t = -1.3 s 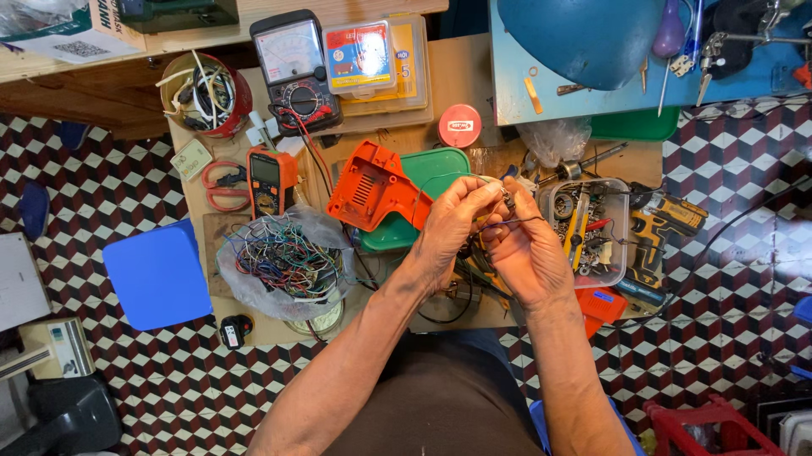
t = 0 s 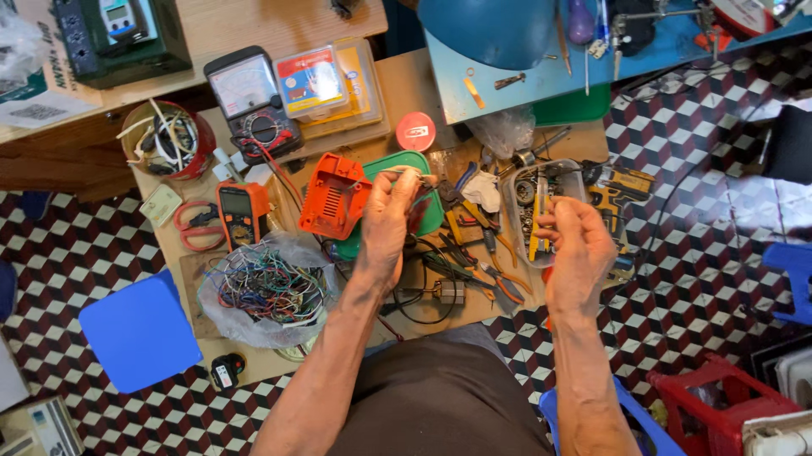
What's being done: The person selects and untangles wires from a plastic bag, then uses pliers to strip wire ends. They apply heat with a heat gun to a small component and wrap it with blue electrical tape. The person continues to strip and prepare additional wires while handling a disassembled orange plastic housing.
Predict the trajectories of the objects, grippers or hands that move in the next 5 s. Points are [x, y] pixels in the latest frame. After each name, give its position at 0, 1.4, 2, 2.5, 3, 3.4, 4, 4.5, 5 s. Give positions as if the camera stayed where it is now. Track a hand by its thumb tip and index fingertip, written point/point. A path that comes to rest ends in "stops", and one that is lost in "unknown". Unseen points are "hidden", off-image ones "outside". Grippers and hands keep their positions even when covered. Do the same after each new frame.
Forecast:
orange soldering gun: [548, 275] [622, 331] [563, 290] [651, 268] [653, 259] [598, 246] outside outside outside
small switch with black wires: [422, 184] [418, 194] [376, 262] [328, 288] [328, 298] [344, 287] [453, 243] [481, 203] [477, 195]
short thin green wire: [395, 170] [384, 169] [347, 218] [277, 267] [279, 288] hidden hidden hidden hidden
left hand: [409, 177]/[417, 178] [396, 174]/[403, 175] [372, 221]/[384, 211] [291, 267]/[306, 256] [297, 278]/[308, 271] [314, 265]/[327, 256] [407, 227]/[414, 217] [424, 194]/[431, 184] [418, 191]/[426, 183]
right hand: [565, 207]/[556, 201] [587, 337]/[603, 324] [519, 274]/[522, 260] [580, 249]/[582, 242] [569, 236]/[570, 227] [531, 239]/[530, 225] outside outside outside

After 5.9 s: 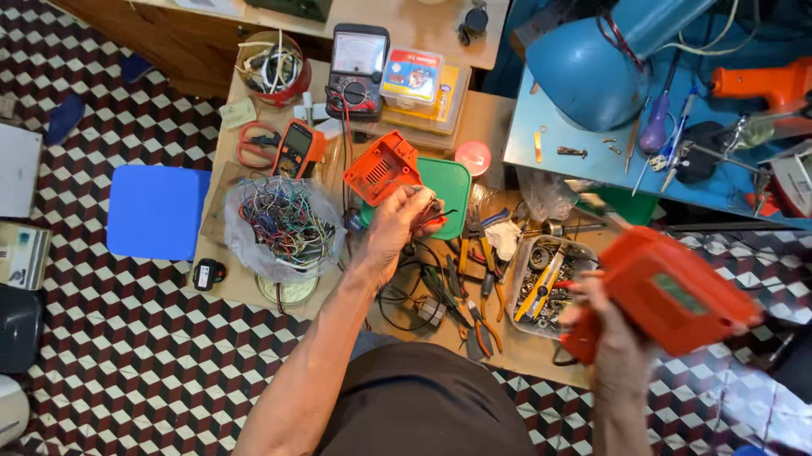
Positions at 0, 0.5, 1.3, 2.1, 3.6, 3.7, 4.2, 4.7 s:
orange soldering gun: [662, 294] [596, 301] [546, 310] stops
small switch with black wires: [431, 209] [398, 221] [425, 308] [389, 308] stops
short thin green wire: hidden hidden [390, 276] [329, 252] [329, 217] [342, 218] [412, 189] [444, 185]
left hand: [421, 192]/[427, 197] [376, 210]/[389, 211] [424, 286]/[431, 292] [340, 253]/[350, 254] [330, 221]/[342, 221] [340, 222]/[353, 222] [417, 192]/[424, 194] [436, 179]/[443, 184]
right hand: [593, 284]/[597, 274] [535, 293]/[546, 279] [537, 331]/[572, 327] [403, 289]/[420, 259] [438, 186]/[453, 175] [435, 189]/[446, 183] [447, 160]/[453, 163] [455, 197]/[454, 193]

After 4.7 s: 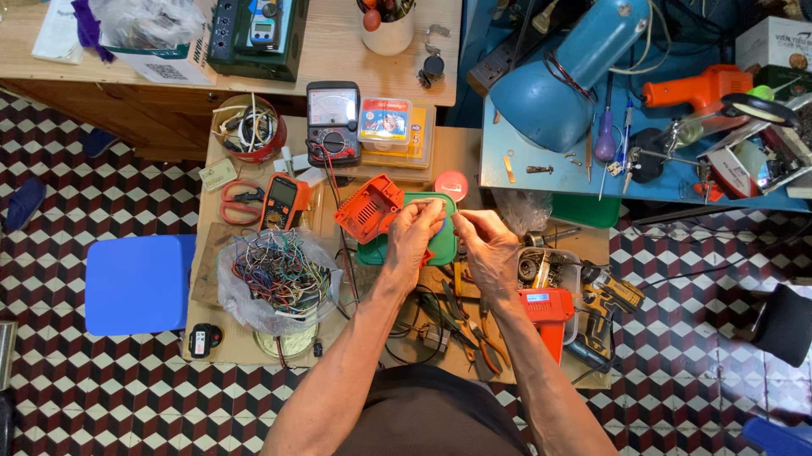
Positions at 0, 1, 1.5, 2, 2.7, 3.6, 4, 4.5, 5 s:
orange soldering gun: [547, 309] [547, 309] [547, 309] [547, 309] [547, 309] [547, 309] [548, 305] [573, 314] [548, 260]
left hand: [435, 202]/[441, 205] [448, 204]/[454, 205] [430, 214]/[428, 197] [446, 207]/[447, 206] [452, 207]/[456, 206] [450, 213]/[455, 216] [445, 211]/[446, 214] stops
right hand: [458, 218]/[455, 213] [462, 205]/[460, 198] [465, 198]/[464, 199] [469, 211]/[462, 207] [456, 219]/[455, 216] [464, 198]/[470, 198] [540, 338]/[573, 334] [566, 358]/[591, 336] [498, 277]/[503, 264]

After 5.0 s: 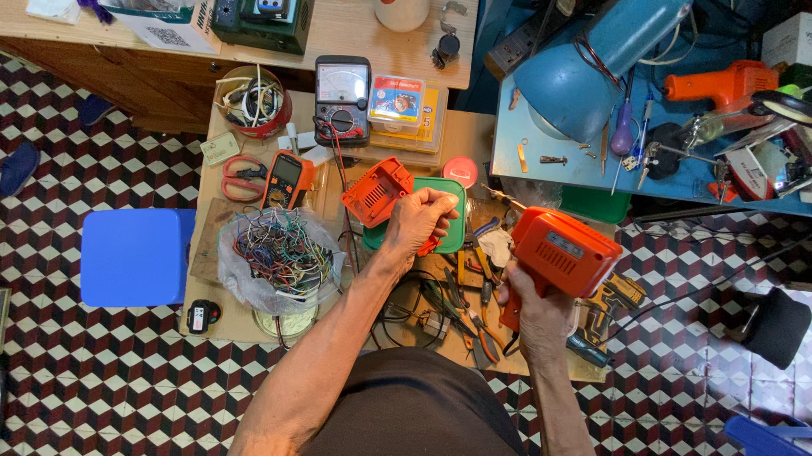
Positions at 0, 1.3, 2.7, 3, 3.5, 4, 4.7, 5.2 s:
orange soldering gun: [562, 253] [545, 248] [546, 248] [548, 251] [551, 253] [549, 252] [553, 251] [569, 260]
right hand: [510, 268]/[515, 256] [495, 266]/[497, 252] [495, 267]/[496, 254] [497, 268]/[498, 254] [499, 268]/[502, 256] [498, 269]/[500, 256] [501, 268]/[501, 256] [519, 271]/[522, 260]

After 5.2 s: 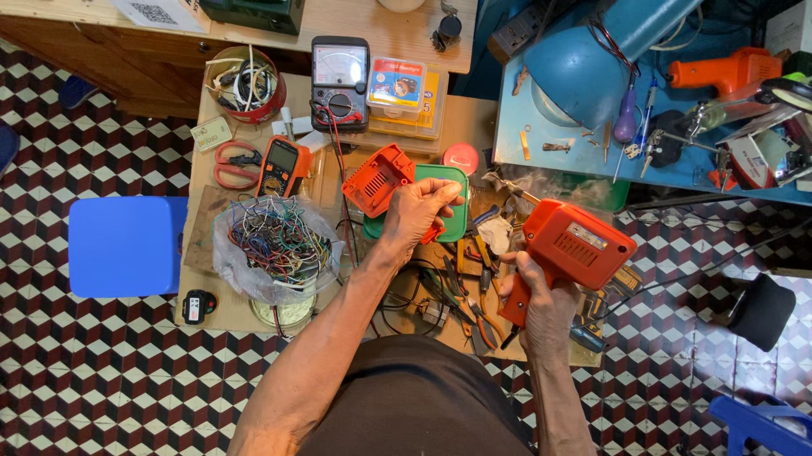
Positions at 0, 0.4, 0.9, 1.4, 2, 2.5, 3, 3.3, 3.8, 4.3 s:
orange soldering gun: [575, 247] [584, 295] [557, 283] [544, 288] stops
small switch with black wires: hidden [401, 300] [401, 300] [401, 300] [401, 300] [401, 300] [440, 284] [472, 270] [517, 252] [542, 191]
short thin green wire: [464, 182] [424, 183] [341, 225] [305, 233] [240, 226] [216, 223] [342, 246] [410, 259] [536, 224] [550, 183]
left hand: [456, 186]/[459, 192] [415, 189]/[419, 189] [338, 227]/[342, 227] [297, 240]/[302, 238] [230, 232]/[239, 230] [204, 231]/[216, 228] [280, 249]/[289, 249] [407, 269]/[410, 265] [531, 226]/[535, 227] [548, 187]/[546, 183]
right hand: [525, 258]/[526, 248] [575, 313]/[605, 306] [552, 307]/[583, 301] [474, 311]/[477, 304] [410, 309]/[412, 307] [348, 348]/[344, 322] [360, 332]/[360, 323] [471, 320]/[463, 312] [532, 286]/[534, 274] [572, 185]/[560, 183]

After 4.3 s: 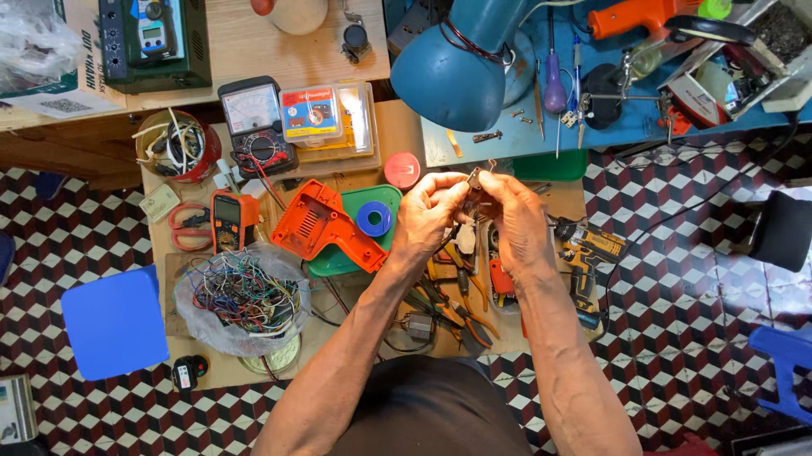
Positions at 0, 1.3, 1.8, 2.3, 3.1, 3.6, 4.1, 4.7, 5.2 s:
small switch with black wires: [477, 182] [488, 188] [491, 189] [493, 192] [486, 182] [491, 183] [491, 186] [490, 191] [493, 193]
right hand: [487, 180]/[478, 178] [499, 174]/[500, 170] [495, 166]/[505, 174] [496, 167]/[505, 172] [492, 164]/[506, 161] [499, 166]/[506, 152] [502, 175]/[501, 168] stops

